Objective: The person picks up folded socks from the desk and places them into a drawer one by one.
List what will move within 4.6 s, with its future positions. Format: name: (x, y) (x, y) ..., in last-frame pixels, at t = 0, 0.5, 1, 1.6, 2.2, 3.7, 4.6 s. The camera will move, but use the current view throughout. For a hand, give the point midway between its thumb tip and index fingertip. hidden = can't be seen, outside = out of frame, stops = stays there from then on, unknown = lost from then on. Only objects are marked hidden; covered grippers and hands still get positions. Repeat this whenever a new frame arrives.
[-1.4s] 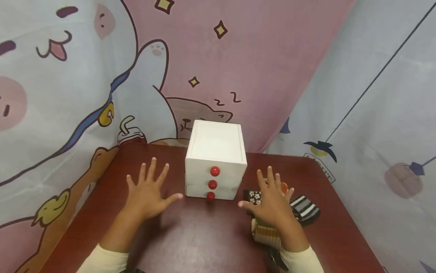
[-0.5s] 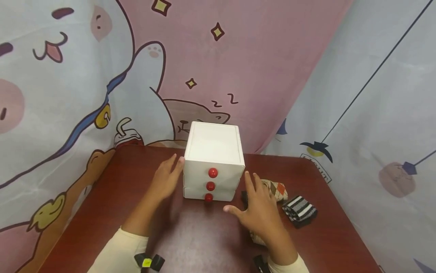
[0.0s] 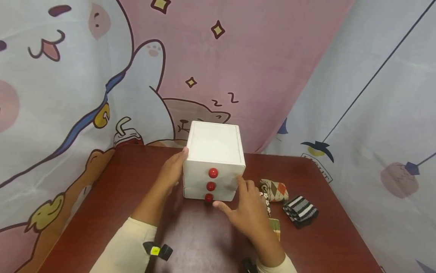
white drawer with red knob: (214, 170) (214, 170) (214, 170) (213, 170) (213, 174) (213, 191) (212, 196)
right hand: (231, 188) (223, 182) (216, 175) (217, 174) (217, 180) (215, 201) (216, 208)

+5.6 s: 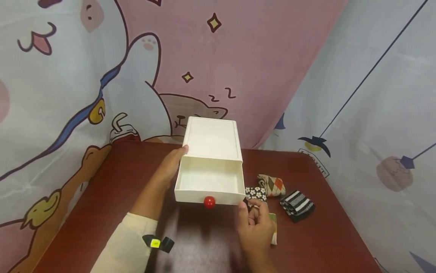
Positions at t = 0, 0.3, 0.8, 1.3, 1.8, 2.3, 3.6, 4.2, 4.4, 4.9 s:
green, yellow and cream striped socks: (273, 228) (273, 228) (273, 228) (273, 228) (261, 225) (261, 226) (261, 227) (273, 214) (279, 207) (279, 188)
right hand: (251, 203) (259, 203) (271, 200) (269, 201) (265, 213) (265, 219) (269, 216) (279, 198) (282, 190) (287, 170)

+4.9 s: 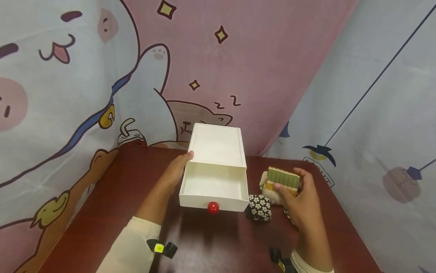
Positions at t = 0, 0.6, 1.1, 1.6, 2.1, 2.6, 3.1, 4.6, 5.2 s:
green, yellow and cream striped socks: (280, 185) (247, 169) (219, 170) (201, 178) (195, 181) (195, 181) (198, 182) stops
right hand: (291, 176) (255, 164) (226, 168) (209, 172) (202, 177) (204, 183) (210, 183) (262, 168) (271, 192)

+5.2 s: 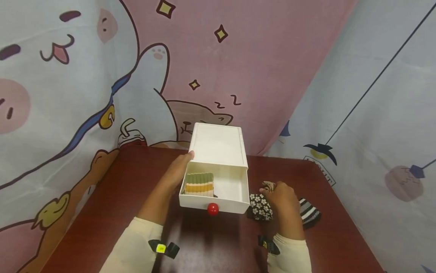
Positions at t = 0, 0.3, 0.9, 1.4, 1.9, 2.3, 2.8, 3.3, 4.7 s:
black socks with white flowers: (260, 207) (260, 207) (259, 206) (258, 204) (258, 202) (260, 198) (262, 194) (267, 187) (268, 170)
right hand: (272, 192) (271, 193) (267, 200) (264, 202) (265, 198) (267, 195) (270, 189) (277, 183) (277, 163)

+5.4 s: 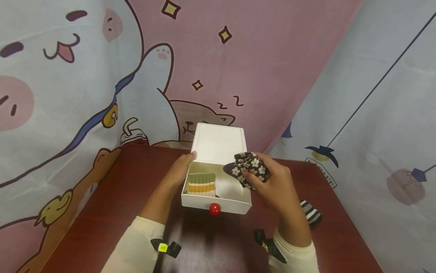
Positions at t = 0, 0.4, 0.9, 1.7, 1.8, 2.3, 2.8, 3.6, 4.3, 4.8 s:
black socks with white flowers: (248, 168) (238, 176) (233, 184) (231, 188) (230, 188) (227, 189) (228, 189) (232, 186) stops
right hand: (253, 164) (242, 169) (233, 178) (227, 187) (228, 188) (229, 189) (229, 185) (231, 184) (220, 204) (217, 210)

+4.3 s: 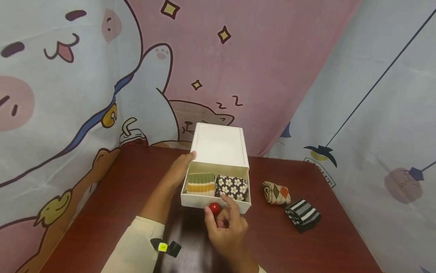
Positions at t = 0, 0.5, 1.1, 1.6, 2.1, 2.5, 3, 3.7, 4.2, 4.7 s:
white drawer with red knob: (215, 199) (215, 199) (217, 194) (218, 182) (218, 175) (218, 172) stops
right hand: (219, 203) (216, 209) (219, 202) (220, 189) (220, 180) (220, 176) (220, 175) (220, 185) stops

